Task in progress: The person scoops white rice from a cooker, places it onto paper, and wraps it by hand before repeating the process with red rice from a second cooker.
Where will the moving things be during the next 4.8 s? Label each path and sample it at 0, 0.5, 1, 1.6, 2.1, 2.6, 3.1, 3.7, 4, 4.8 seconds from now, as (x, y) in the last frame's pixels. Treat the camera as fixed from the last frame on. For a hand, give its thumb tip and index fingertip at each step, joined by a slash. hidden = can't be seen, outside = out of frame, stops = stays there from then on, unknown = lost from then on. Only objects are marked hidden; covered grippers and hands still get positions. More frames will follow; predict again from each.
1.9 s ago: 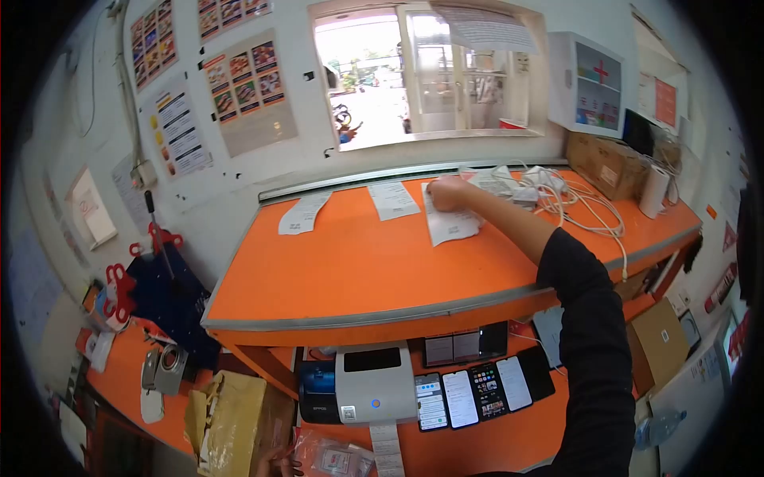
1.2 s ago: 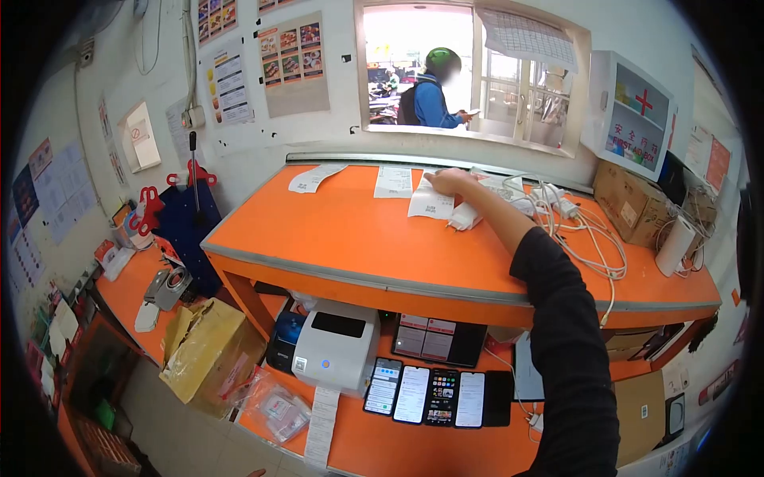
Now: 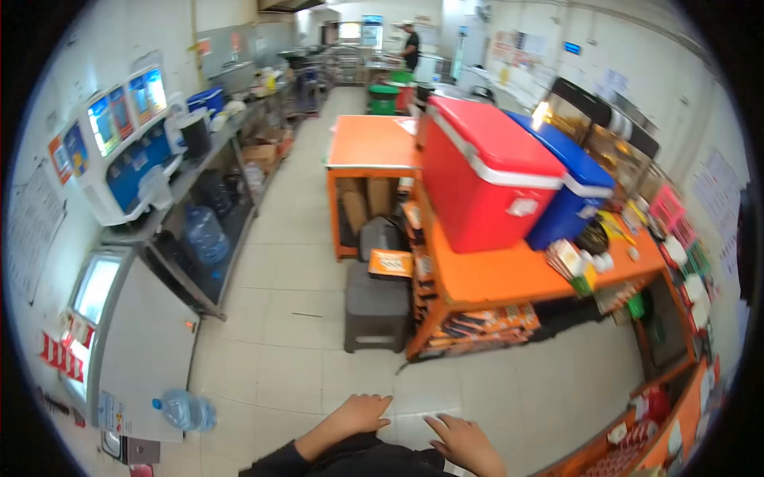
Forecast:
large silver rice cooker lid: hidden (455, 95) (455, 95) (455, 95) (455, 95) (455, 95) (455, 95) (459, 99) (460, 98) (389, 68)
left hand: (389, 424)/(393, 402) (265, 346)/(262, 340) (228, 246)/(226, 249) (263, 143)/(264, 144) (299, 112)/(300, 114) (357, 96)/(359, 97) unknown
right hand: (434, 443)/(431, 422) (320, 309)/(316, 302) (267, 142)/(264, 140) (329, 121)/(331, 120) (350, 104)/(354, 102) (356, 109)/(359, 109) unknown

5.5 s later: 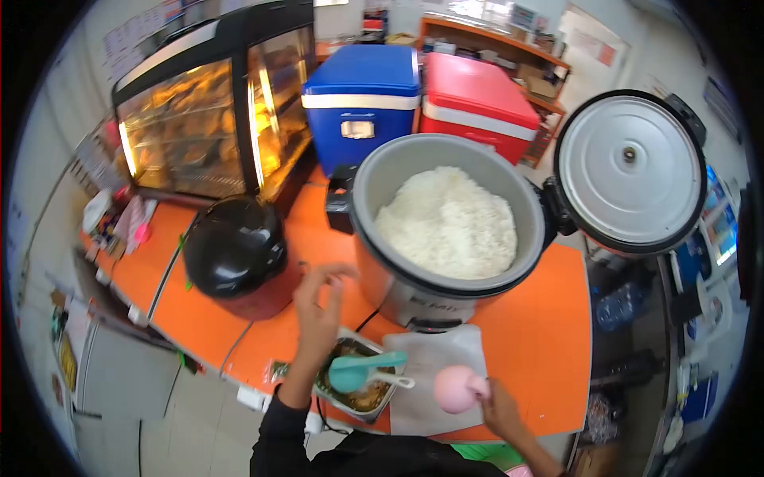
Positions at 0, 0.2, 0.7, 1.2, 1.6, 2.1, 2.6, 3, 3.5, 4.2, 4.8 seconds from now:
light pink rice scoop: (458, 389) (493, 242) (458, 201) (460, 264) (459, 262) (508, 331) (435, 375) (481, 255) (417, 218) stops
white wrapping paper sheet: (434, 382) (434, 382) (434, 382) (434, 382) (434, 382) (434, 382) (434, 382) (434, 382) (436, 382) (436, 401) (434, 398)
round portion of white rice: hidden hidden hidden hidden (451, 268) (515, 332) (467, 364) (443, 377) (443, 377) (443, 400) (440, 390)
left hand: (341, 281)/(350, 269) (325, 179)/(321, 164) (340, 168)/(342, 167) (341, 165)/(342, 165) (341, 166)/(344, 163) (416, 395)/(423, 386) (434, 429)/(409, 387) (412, 429)/(411, 400) (411, 422)/(414, 414) (402, 431)/(404, 420) (454, 426)/(451, 406)
right hand: (479, 395)/(483, 380) (519, 242)/(520, 225) (453, 187)/(457, 189) (451, 241)/(470, 249) (457, 241)/(479, 251) (534, 323)/(528, 329) (450, 387)/(458, 379) (522, 307)/(523, 285) (445, 416)/(442, 407) (486, 425)/(483, 421) (448, 367)/(452, 352)

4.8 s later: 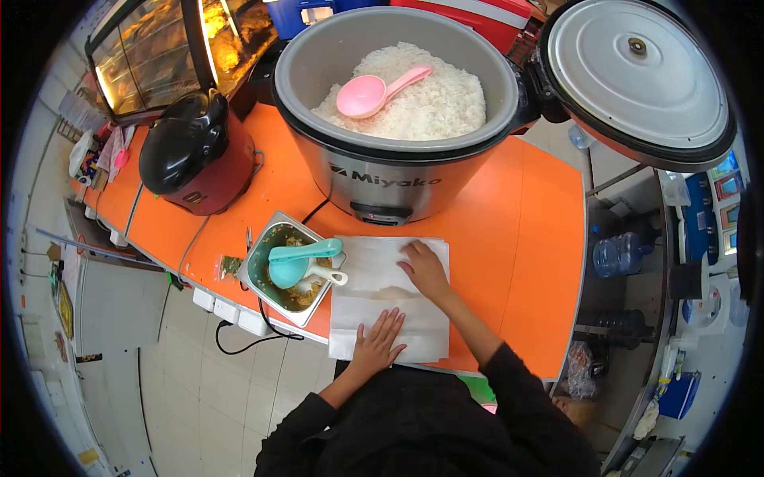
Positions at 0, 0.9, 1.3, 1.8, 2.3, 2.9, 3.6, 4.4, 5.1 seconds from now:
light pink rice scoop: (369, 94) (369, 94) (369, 94) (369, 94) (369, 94) (369, 94) (369, 94) (398, 75) (471, 94)
white wrapping paper sheet: (389, 308) (394, 314) (393, 313) (394, 310) (394, 304) (400, 296) (495, 295) stops
left hand: (403, 344)/(399, 319) (365, 320)/(362, 304) (344, 318)/(336, 307) (362, 321)/(366, 308) (374, 304)/(392, 287) (391, 319)/(380, 282) (404, 308)/(379, 252) (208, 92)/(208, 76) (276, 49)/(288, 52)
right hand: (402, 270)/(408, 252) (397, 337)/(389, 319) (398, 337)/(391, 319) (418, 329)/(425, 310) (419, 306)/(418, 297) (408, 302)/(422, 279) (505, 291)/(521, 283) (416, 65)/(405, 60) (458, 76)/(465, 73)

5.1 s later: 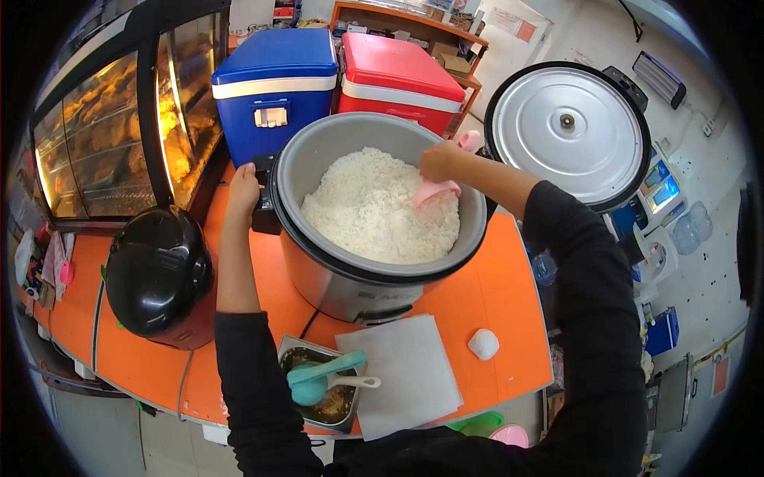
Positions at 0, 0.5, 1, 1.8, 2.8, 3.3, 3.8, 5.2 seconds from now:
light pink rice scoop: (436, 192) (391, 205) (334, 206) (380, 241) (399, 375) (417, 213) (372, 212) (372, 212)
round portion of white rice: hidden (389, 217) (329, 221) (377, 249) (396, 347) (402, 375) stops
left hand: (251, 163)/(258, 165) (251, 163)/(256, 168) (248, 165)/(255, 172) (248, 165)/(246, 168) (408, 411)/(370, 389) (383, 431)/(384, 418) (381, 419)/(380, 409) (367, 404)/(361, 404)
right hand: (425, 179)/(429, 174) (400, 199)/(409, 203) (355, 191)/(355, 192) (396, 219)/(414, 227) (411, 390)/(417, 377) (440, 207)/(430, 192) (418, 415)/(411, 403) (440, 372)/(440, 372)

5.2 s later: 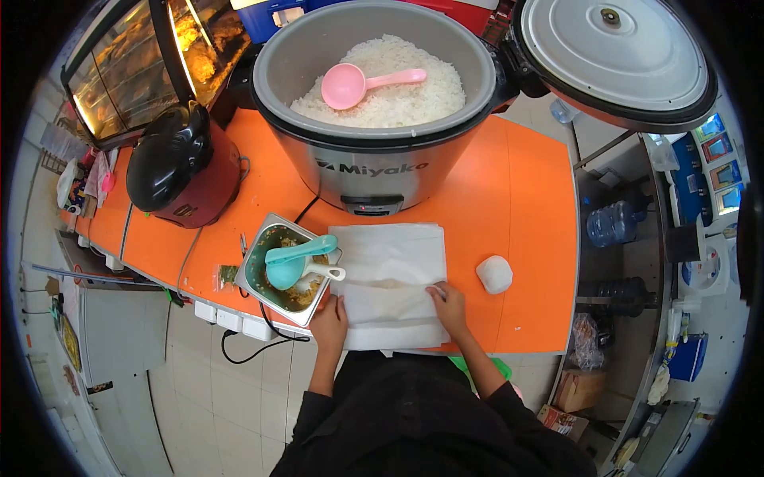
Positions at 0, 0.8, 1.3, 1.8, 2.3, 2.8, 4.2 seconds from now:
light pink rice scoop: (350, 86) (350, 86) (350, 86) (350, 86) (350, 86) (350, 86) (342, 68)
white wrapping paper sheet: (388, 298) (387, 299) (390, 307) (388, 303) (390, 300) (394, 283) (483, 307)
left hand: (342, 305)/(338, 304) (411, 330)/(388, 302) (391, 335)/(390, 307) (360, 321)/(360, 311) (373, 281)/(385, 269) (371, 296)/(372, 266) (372, 322)/(375, 302)
right hand: (432, 291)/(434, 292) (391, 293)/(383, 283) (398, 335)/(395, 313) (414, 320)/(418, 306) (410, 287)/(410, 279) (407, 299)/(415, 276) (400, 70)/(392, 59)

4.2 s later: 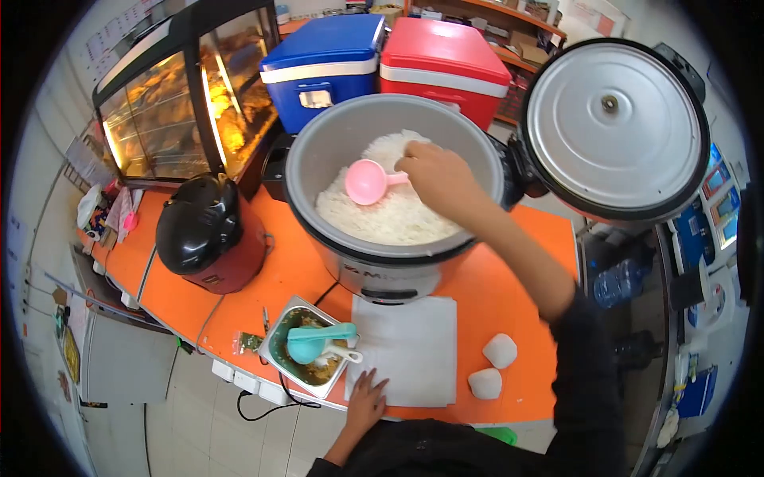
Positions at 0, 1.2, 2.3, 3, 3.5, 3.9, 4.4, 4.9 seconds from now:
large silver rice cooker lid: (615, 124) (615, 124) (342, 91) (325, 152) stops
light pink rice scoop: (369, 181) (409, 349) (363, 389) hidden hidden hidden hidden hidden
bright pink scoop: (130, 221) (130, 221) (130, 221) (130, 221) (135, 232) (130, 254) (138, 244) (144, 264)
stack of pink printed wrappers: (119, 211) (119, 211) (119, 211) (119, 211) (119, 211) (132, 216) (140, 252) (138, 266)
white rice paddle: hidden hidden hidden (137, 199) (137, 199) (135, 198) (143, 233) (139, 253)
left hand: (384, 397)/(387, 380) (362, 415)/(368, 404) (234, 469)/(233, 461) (125, 344)/(126, 338) (97, 264)/(96, 259) (132, 209)/(122, 197) (137, 248)/(133, 230) (128, 257)/(127, 237)
right hand: (420, 185)/(412, 175) (442, 362)/(442, 340) (336, 161)/(312, 107) (121, 275)/(122, 267) (136, 241)/(138, 241) (130, 268)/(131, 267) (137, 260)/(138, 259) (135, 279)/(138, 272)

